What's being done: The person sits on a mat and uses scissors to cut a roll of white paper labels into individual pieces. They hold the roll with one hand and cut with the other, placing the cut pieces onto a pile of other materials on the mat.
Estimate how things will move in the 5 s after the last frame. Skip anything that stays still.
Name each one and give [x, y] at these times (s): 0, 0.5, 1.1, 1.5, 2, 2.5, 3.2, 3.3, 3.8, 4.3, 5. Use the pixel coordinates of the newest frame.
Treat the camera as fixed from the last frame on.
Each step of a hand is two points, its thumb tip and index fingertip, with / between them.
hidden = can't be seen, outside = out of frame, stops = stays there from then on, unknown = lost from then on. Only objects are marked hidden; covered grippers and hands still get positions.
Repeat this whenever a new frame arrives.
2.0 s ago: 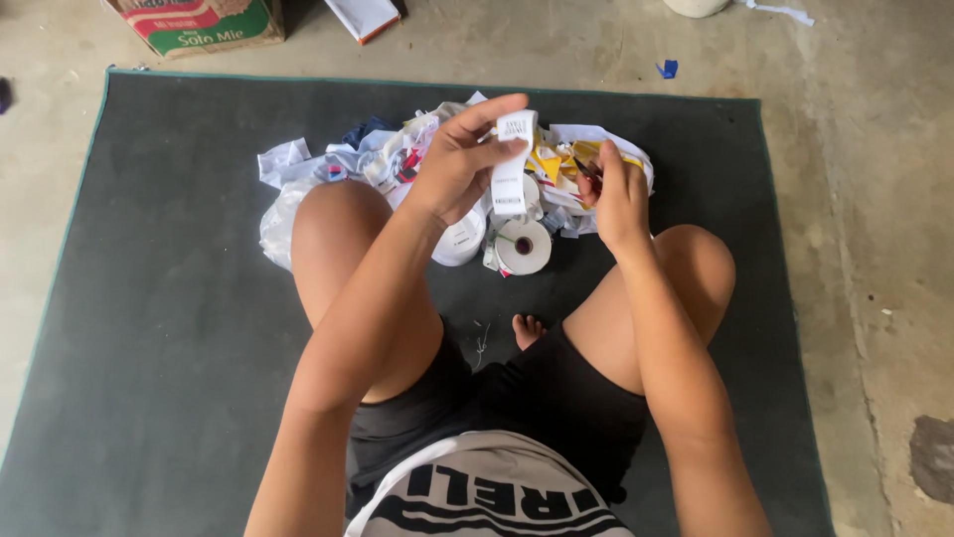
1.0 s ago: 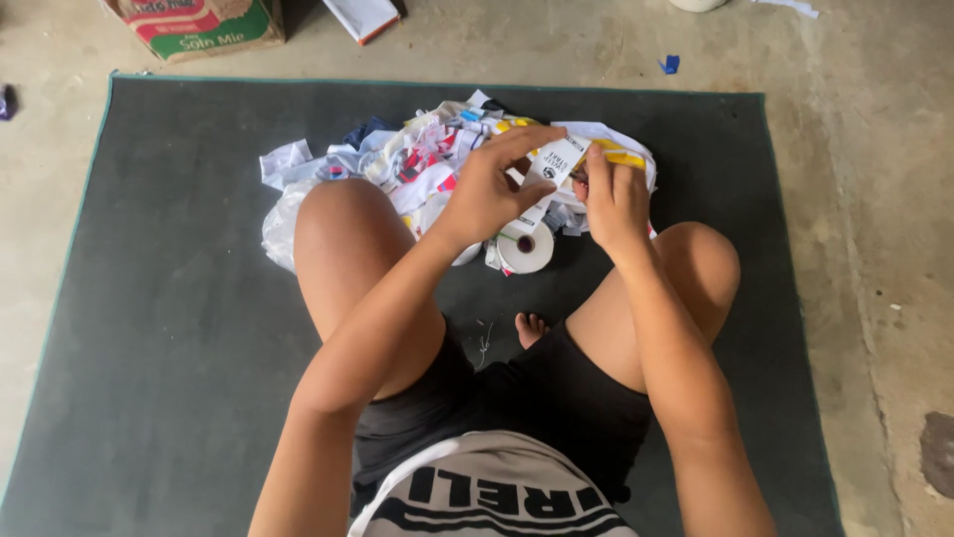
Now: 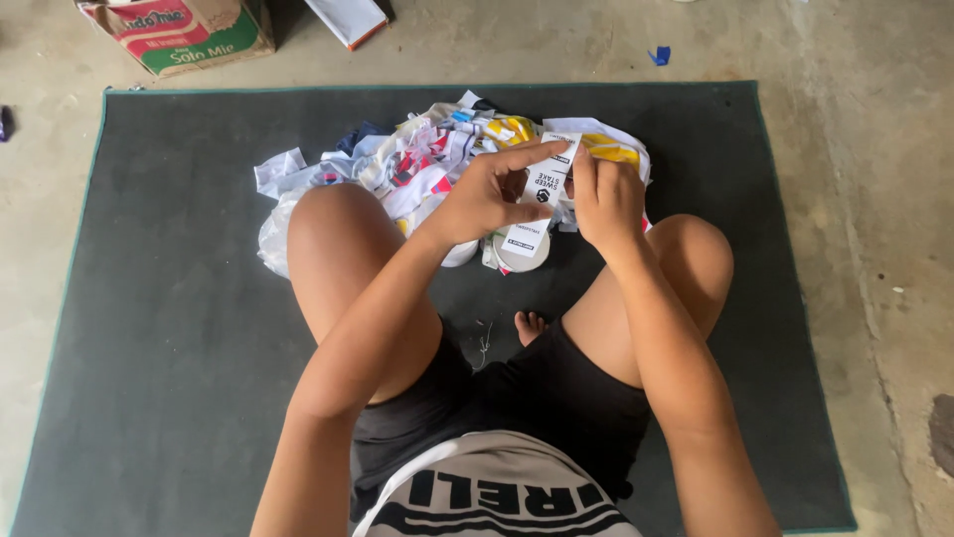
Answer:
small thread-snip scissors: [568, 173] [567, 175] [567, 174] [567, 173] [566, 174] [566, 173] [564, 174] [564, 174] [562, 176] [561, 175] [600, 150]
white printed label strip: [544, 185] [544, 189] [546, 186] [547, 187] [548, 187] [549, 187] [549, 188] [549, 188] [548, 190] [548, 188] [558, 144]
right hand: [583, 143]/[571, 190] [582, 147]/[570, 192] [584, 148]/[574, 184] [581, 147]/[575, 177] [582, 144]/[577, 182] [586, 149]/[574, 188] [584, 150]/[578, 185] [583, 150]/[576, 183] [580, 151]/[578, 183] [579, 151]/[580, 185] [574, 143]/[572, 152]

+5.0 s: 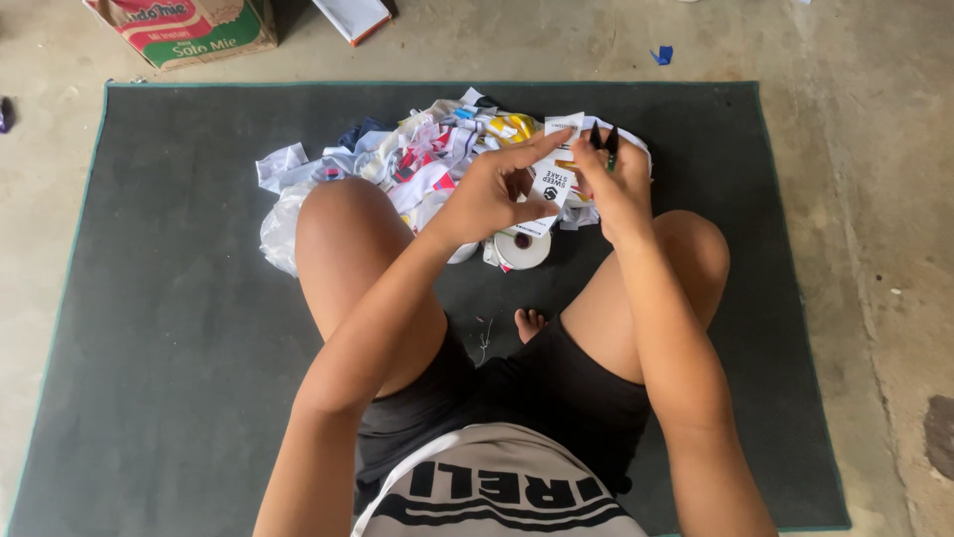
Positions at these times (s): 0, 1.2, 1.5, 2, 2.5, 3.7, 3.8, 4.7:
small thread-snip scissors: [605, 146] [612, 153] [610, 154] [597, 159] [603, 158] [596, 177] stops
white printed label strip: [563, 140] [573, 152] [571, 152] [562, 157] [560, 135] [535, 174] [536, 176] [556, 187]
single cut white label: [546, 200] [456, 219] [459, 221] [457, 232] hidden hidden hidden hidden
left hand: [556, 211]/[568, 138] [449, 222]/[441, 205] [451, 230]/[444, 211] [480, 189]/[470, 170] [554, 140]/[549, 82] [540, 182]/[552, 127] [543, 182]/[555, 128] [560, 199]/[573, 132]
right hand: [578, 139]/[577, 149] [580, 148]/[587, 164] [577, 148]/[584, 164] [567, 154]/[577, 169] [571, 154]/[577, 159] [601, 149]/[578, 182] [620, 144]/[568, 174] [616, 152]/[596, 191]

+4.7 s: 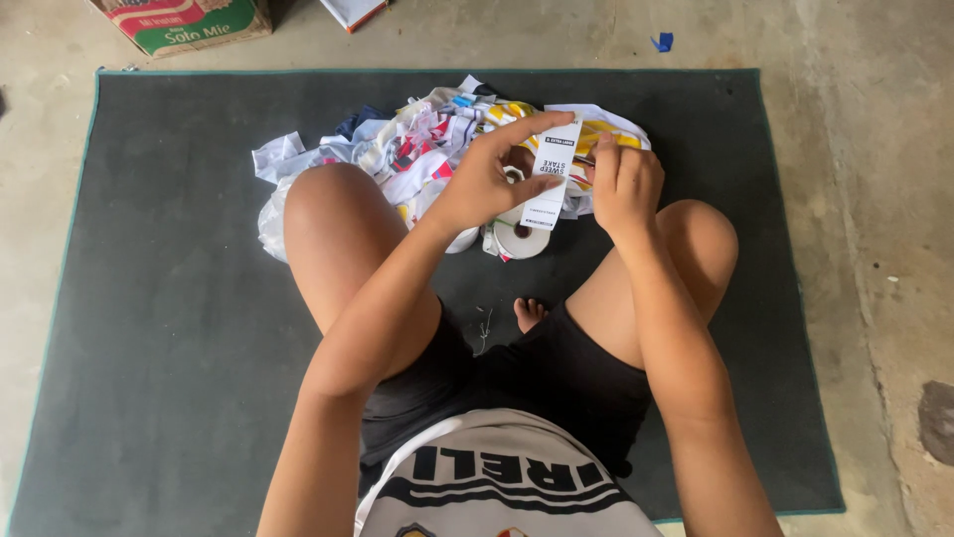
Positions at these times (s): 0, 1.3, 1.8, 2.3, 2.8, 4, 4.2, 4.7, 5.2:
right hand: [613, 134]/[593, 174] [598, 137]/[582, 177] stops

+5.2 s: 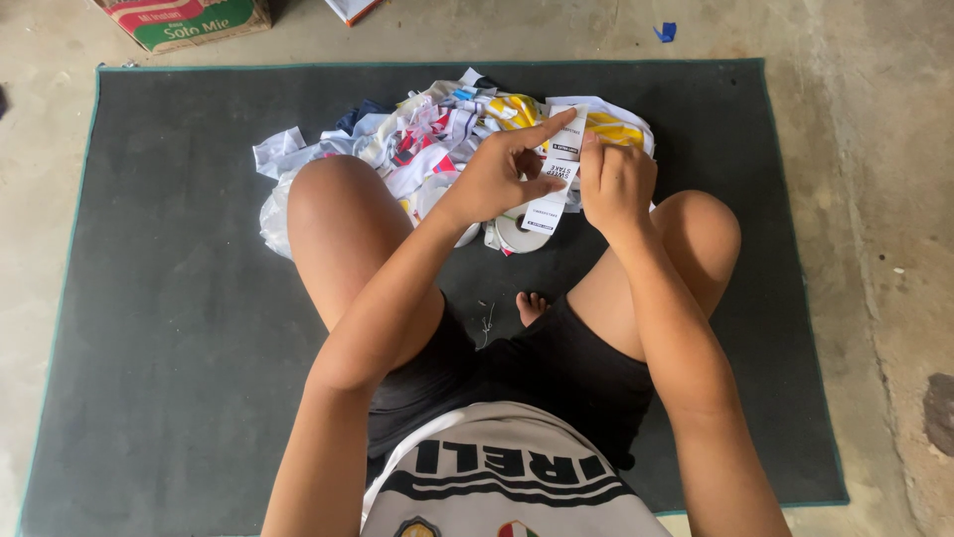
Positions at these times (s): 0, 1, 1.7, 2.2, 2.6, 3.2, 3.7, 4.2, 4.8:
small thread-snip scissors: [577, 167] [573, 166] [570, 165] [566, 163] [563, 164] [602, 136] [605, 134] [589, 141] [588, 141]
white printed label strip: [559, 167] [557, 167] [555, 168] [555, 168] [554, 168] [562, 137] [566, 147] [556, 138] [553, 137]
single cut white label: hidden hidden hidden hidden hidden [543, 202] [483, 171] [456, 199] [460, 216]
left hand: [564, 185]/[579, 111] [556, 187]/[572, 119] [556, 186]/[572, 118] [557, 187]/[575, 119] [554, 190]/[574, 121] [558, 194]/[574, 111] [488, 170]/[489, 135] [440, 191]/[444, 188] [489, 182]/[472, 170]
right hand: [595, 129]/[585, 175] [587, 134]/[587, 174] [588, 134]/[588, 176] [584, 134]/[583, 174] [582, 133]/[581, 176] [568, 137]/[586, 151] [574, 133]/[575, 141] [562, 141]/[565, 140] [560, 138]/[562, 143]

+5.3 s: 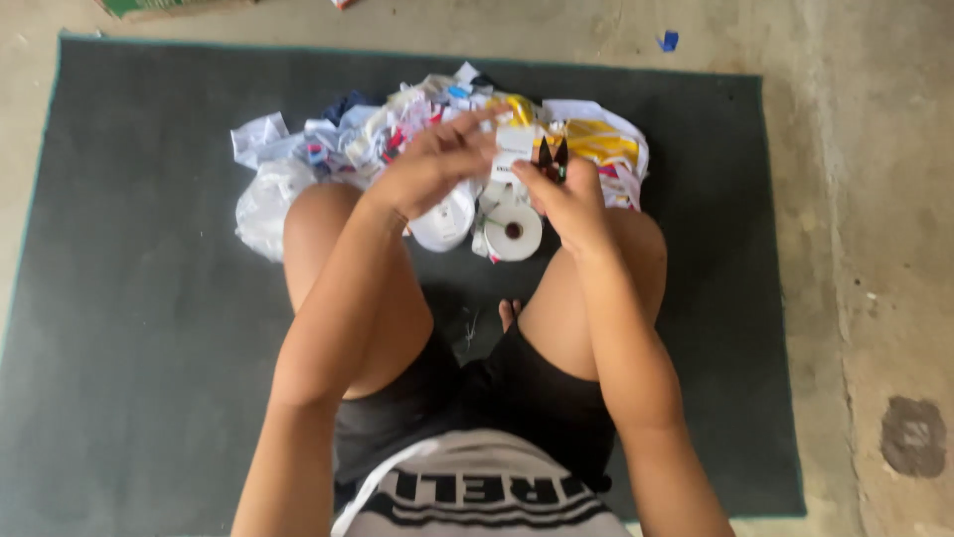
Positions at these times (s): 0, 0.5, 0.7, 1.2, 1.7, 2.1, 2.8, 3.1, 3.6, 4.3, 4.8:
small thread-snip scissors: [552, 161] [562, 193] [577, 206] [536, 217] [558, 203] [562, 201] [552, 212] [573, 197] [564, 184] [548, 191] [548, 191]
white printed label strip: [511, 155] [529, 157] [542, 157] [495, 140] [516, 196] [520, 192] [510, 167] [510, 169] [529, 201] stops
left hand: [494, 163]/[500, 110] [513, 166]/[503, 85] [533, 166]/[511, 70] [483, 119]/[441, 37] [534, 162]/[497, 119] [534, 159]/[508, 129] [518, 155]/[523, 100] [518, 164]/[533, 119] [545, 209]/[564, 161] [547, 206]/[569, 171] [544, 207]/[565, 171]
right hand: [519, 163]/[528, 173] [525, 194]/[548, 209] [536, 200]/[560, 223] [502, 225]/[537, 235] [520, 204]/[550, 220] [526, 199]/[546, 214] [513, 214]/[538, 229] [608, 161]/[552, 202] [598, 156]/[579, 201] [584, 159]/[565, 201] [580, 158]/[559, 201]

